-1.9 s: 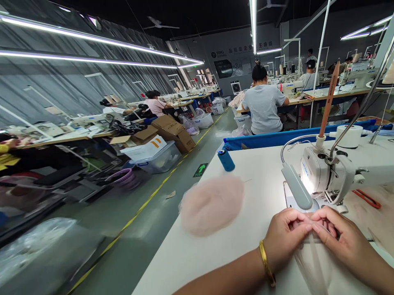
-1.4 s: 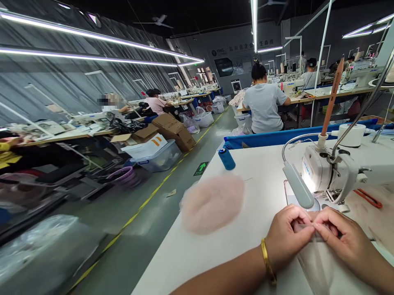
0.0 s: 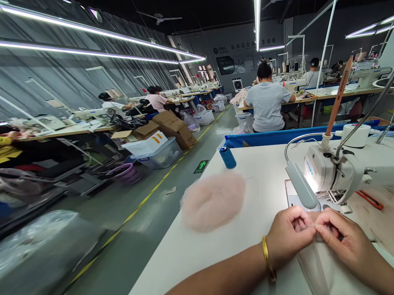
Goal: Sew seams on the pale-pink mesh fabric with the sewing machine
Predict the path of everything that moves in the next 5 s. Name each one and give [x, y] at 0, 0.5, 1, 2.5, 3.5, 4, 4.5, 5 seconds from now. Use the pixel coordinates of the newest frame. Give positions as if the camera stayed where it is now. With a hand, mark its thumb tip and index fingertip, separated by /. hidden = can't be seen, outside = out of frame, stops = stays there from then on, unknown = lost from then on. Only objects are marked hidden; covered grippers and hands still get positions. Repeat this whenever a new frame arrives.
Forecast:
pale-pink mesh fabric piece: [318, 256] [319, 256] [327, 283] [318, 233] [320, 214] [322, 211] [321, 237] [319, 230]
left hand: [317, 233]/[307, 231] [317, 231]/[310, 232] [341, 262]/[323, 266] [313, 225]/[311, 219] [305, 219]/[314, 216] [319, 217]/[317, 221] [315, 240]/[317, 242] [312, 231]/[315, 232]

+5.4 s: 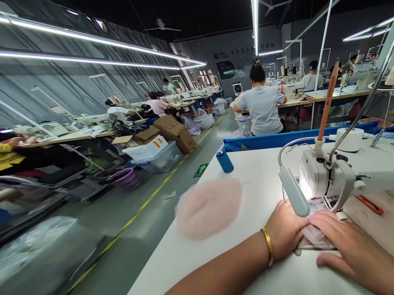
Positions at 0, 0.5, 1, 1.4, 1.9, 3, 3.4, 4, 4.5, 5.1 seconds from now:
pale-pink mesh fabric piece: [313, 229] [316, 223] [314, 229] [313, 227] [312, 224] [305, 225] [309, 237] [318, 239] [315, 233] [314, 231]
left hand: [306, 226]/[306, 228] [301, 227]/[310, 230] [301, 234]/[303, 237] [302, 236]/[301, 242] [300, 227]/[300, 235] [313, 251]/[297, 232] [300, 231]/[299, 238] [310, 242]/[308, 240] [310, 240]/[308, 239] [304, 235]/[308, 238]
right hand: [318, 250]/[310, 229] [323, 227]/[324, 239] [326, 236]/[324, 242] [329, 236]/[315, 237] [326, 230]/[313, 229] [326, 236]/[310, 222] [329, 237]/[317, 242] [333, 231]/[321, 233] [331, 235]/[314, 234] [332, 234]/[314, 233]

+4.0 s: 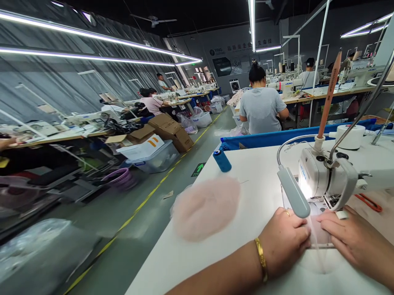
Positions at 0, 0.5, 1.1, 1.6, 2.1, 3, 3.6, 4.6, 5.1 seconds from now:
pale-pink mesh fabric piece: [317, 238] [315, 232] [314, 230] [311, 221] [314, 226] [310, 219] [301, 215] [307, 233] [312, 243]
left hand: [310, 242]/[308, 239] [310, 239]/[308, 238] [304, 235]/[307, 237] [321, 237]/[310, 219] [307, 234]/[306, 243] [305, 223]/[303, 226] [306, 232]/[298, 203] [291, 221]/[293, 228] [302, 228]/[313, 219]
right hand: [333, 230]/[321, 232] [330, 234]/[313, 233] [331, 233]/[314, 232] [322, 222]/[315, 226] [322, 238]/[322, 250] [326, 224]/[311, 219] [324, 226]/[308, 216] [313, 235]/[311, 214] [315, 229]/[313, 238]

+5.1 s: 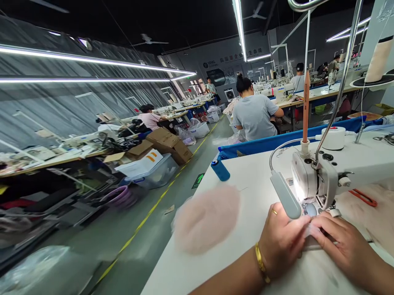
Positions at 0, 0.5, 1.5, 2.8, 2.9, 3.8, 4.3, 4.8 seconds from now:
pale-pink mesh fabric piece: [311, 244] [311, 246] [310, 246] [322, 261] [323, 259] [318, 241] [317, 241] [314, 234]
left hand: [300, 230]/[310, 219] [303, 233]/[311, 221] [300, 229]/[308, 224] [307, 238]/[304, 238] [310, 239]/[310, 244] [310, 234]/[309, 226] [310, 232]/[309, 225] [299, 234]/[308, 226]
right hand: [314, 230]/[313, 239] [315, 231]/[314, 240] [314, 230]/[312, 240] [315, 223]/[321, 229] [314, 221]/[321, 227] [323, 221]/[311, 220] [321, 235]/[310, 225] [324, 229]/[318, 234]

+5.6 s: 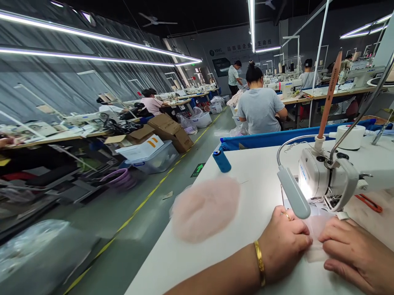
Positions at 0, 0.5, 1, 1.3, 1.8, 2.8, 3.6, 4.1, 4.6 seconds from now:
pale-pink mesh fabric piece: [316, 236] [312, 231] [310, 231] [308, 227] [307, 225] [313, 227] [312, 227] [308, 221] [295, 230]
left hand: [309, 243]/[311, 247] [303, 227]/[304, 231] [302, 224]/[302, 227] [299, 219]/[301, 221] [299, 220]/[299, 210] [303, 246]/[302, 249] [303, 237]/[306, 241] [305, 222]/[302, 222] [283, 231]/[284, 234]
right hand: [324, 264]/[324, 264] [322, 247]/[317, 238] [322, 240]/[314, 232] [322, 233]/[311, 221] [323, 231]/[312, 216] [331, 241]/[316, 241] [329, 233]/[312, 230] [324, 222]/[308, 210] [318, 244]/[302, 225]

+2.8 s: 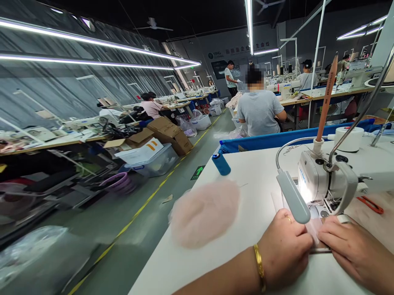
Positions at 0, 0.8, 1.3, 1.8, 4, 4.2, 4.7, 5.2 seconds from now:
pale-pink mesh fabric piece: [314, 230] [313, 230] [309, 224] [296, 233] [330, 283] outside [304, 279] [302, 293]
left hand: [305, 250]/[303, 253] [304, 240]/[307, 244] [306, 225]/[303, 225] [284, 234]/[285, 238] [282, 279]/[301, 281] [306, 292]/[316, 289] [265, 246]/[278, 245] [298, 270]/[291, 267]
right hand: [333, 244]/[318, 244] [330, 235]/[314, 233] [326, 225]/[309, 213] [320, 247]/[303, 229] [353, 289]/[335, 274] outside [340, 281]/[329, 271] outside

